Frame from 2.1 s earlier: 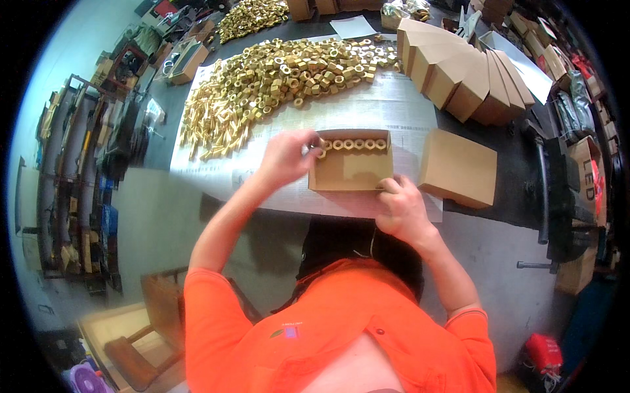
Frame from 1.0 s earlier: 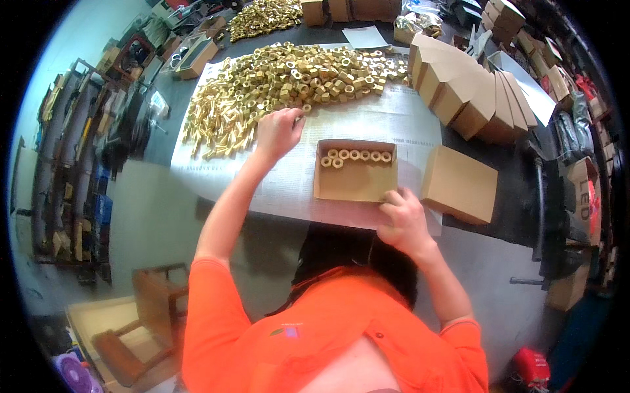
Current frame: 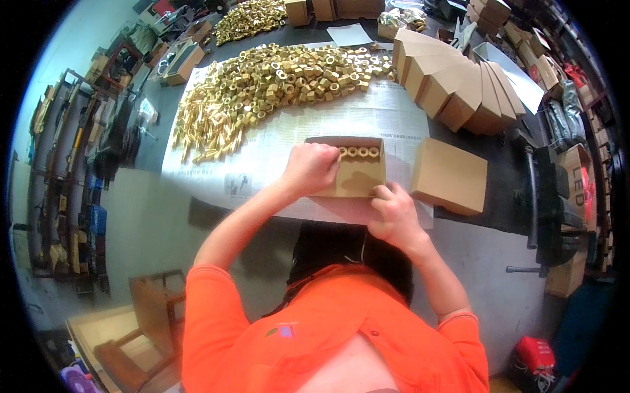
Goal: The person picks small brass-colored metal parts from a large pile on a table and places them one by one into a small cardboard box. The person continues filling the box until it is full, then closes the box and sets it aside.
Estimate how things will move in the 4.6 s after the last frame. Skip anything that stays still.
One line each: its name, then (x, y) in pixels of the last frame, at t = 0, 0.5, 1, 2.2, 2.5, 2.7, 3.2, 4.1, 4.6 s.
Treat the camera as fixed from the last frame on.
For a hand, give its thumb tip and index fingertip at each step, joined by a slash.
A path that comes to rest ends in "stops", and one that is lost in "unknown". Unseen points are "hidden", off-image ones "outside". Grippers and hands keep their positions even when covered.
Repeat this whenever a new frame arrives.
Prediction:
brass hex nut: hidden hidden hidden (268, 137) (329, 154) hidden hidden hidden (346, 161)
left hand: (336, 160)/(329, 160) (339, 168)/(331, 166) (282, 118)/(275, 117) (276, 140)/(270, 136) (332, 158)/(330, 153) (347, 170)/(342, 167) (353, 168)/(348, 164) (353, 166)/(351, 162) (327, 136)/(324, 131)
right hand: (374, 220)/(376, 210) (373, 220)/(374, 207) (377, 220)/(375, 206) (376, 221)/(376, 208) (375, 220)/(374, 207) (376, 221)/(374, 208) (496, 335)/(527, 320) outside outside

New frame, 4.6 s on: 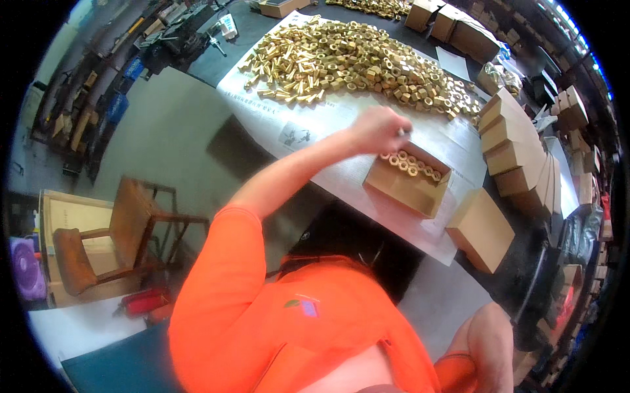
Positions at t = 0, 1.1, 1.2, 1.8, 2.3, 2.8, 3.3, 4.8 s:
brass hex nut: hidden (352, 90) (354, 93) (353, 105) (387, 138) (420, 175) stops
left hand: (404, 139)/(402, 133) (356, 95)/(344, 96) (357, 96)/(345, 97) (354, 111)/(349, 106) (413, 182)/(407, 176) (415, 180)/(412, 171) (370, 79)/(356, 76) (351, 113)/(349, 107)
right hand: outside (434, 273)/(441, 249) (432, 273)/(440, 250) (412, 235)/(416, 221) (412, 233)/(417, 221) (413, 233)/(417, 221) (415, 232)/(419, 219) (401, 231)/(407, 221)

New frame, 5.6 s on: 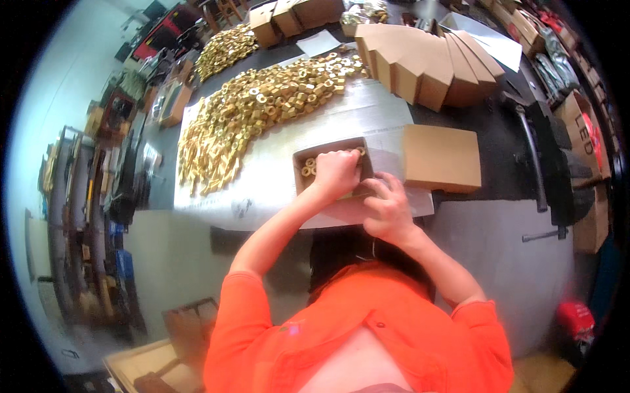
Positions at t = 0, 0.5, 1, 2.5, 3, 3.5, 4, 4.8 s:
brass hex nut: (316, 157) (356, 161) stops
brass hex nut: hidden (255, 126) (263, 127) (362, 165) stops
brass hex nut: hidden hidden hidden (293, 160) (288, 155) (291, 163) (351, 172) (355, 168)
left hand: (359, 166)/(350, 164) (260, 124)/(257, 127) (269, 128)/(266, 129) (363, 173)/(361, 162) (291, 160)/(289, 153) (292, 165)/(291, 159) (350, 179)/(348, 173) (356, 176)/(352, 169)

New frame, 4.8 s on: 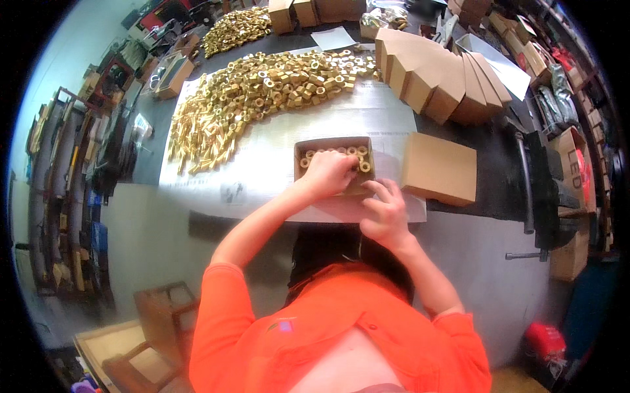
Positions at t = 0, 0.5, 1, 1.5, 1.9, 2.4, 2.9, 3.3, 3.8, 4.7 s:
brass hex nut: hidden (267, 110) (266, 105) (319, 157) (343, 170) stops
brass hex nut: hidden hidden hidden hidden hidden hidden (261, 117) (268, 133) (263, 133) (333, 169)
left hand: (352, 175)/(350, 168) (273, 117)/(267, 108) (269, 113)/(266, 112) (323, 160)/(321, 154) (343, 174)/(337, 172) (340, 158)/(335, 154) (266, 121)/(259, 118) (268, 121)/(265, 133) (269, 134)/(263, 130) (333, 177)/(327, 172)

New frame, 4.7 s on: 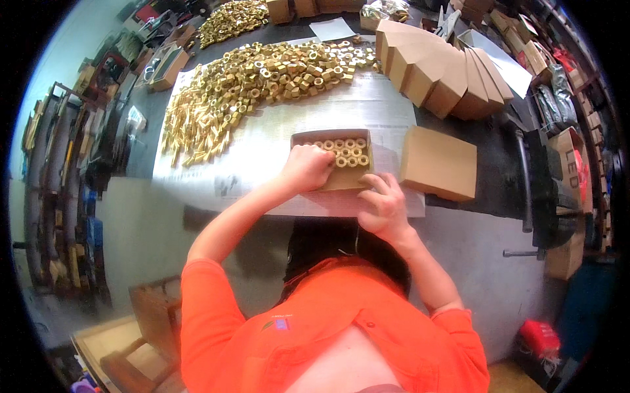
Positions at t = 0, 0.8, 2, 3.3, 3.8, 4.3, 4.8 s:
brass hex nut: hidden (250, 103) (321, 163) stops
brass hex nut: hidden hidden hidden (245, 124) (258, 136) (268, 140) (285, 147)
left hand: (330, 170)/(324, 165) (256, 109)/(248, 102) (318, 168)/(309, 169) (247, 131)/(246, 123) (264, 139)/(262, 130) (271, 145)/(268, 139) (290, 153)/(287, 146)

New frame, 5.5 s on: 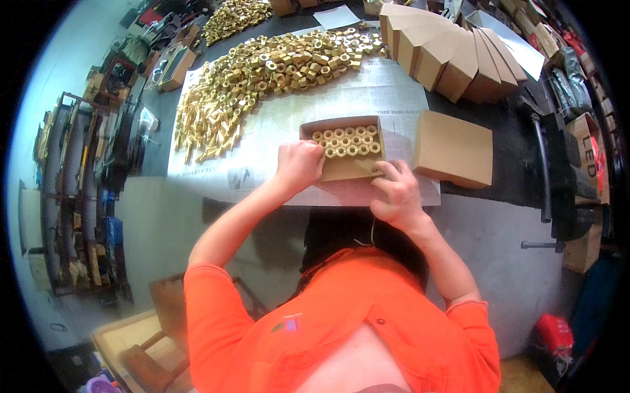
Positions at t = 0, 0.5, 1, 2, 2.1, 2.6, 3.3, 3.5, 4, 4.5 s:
left hand: (323, 159)/(316, 159) (331, 157)/(330, 153) (204, 123)/(205, 118) (177, 138)/(178, 136) (178, 137)/(179, 136) (176, 142)/(175, 139) stops
right hand: (378, 198)/(377, 185) (388, 194)/(383, 181) (399, 161)/(384, 142) (201, 67)/(204, 63) (200, 67)/(203, 63) (193, 75)/(194, 73) (192, 72)/(192, 70) (196, 71)/(196, 68) stops

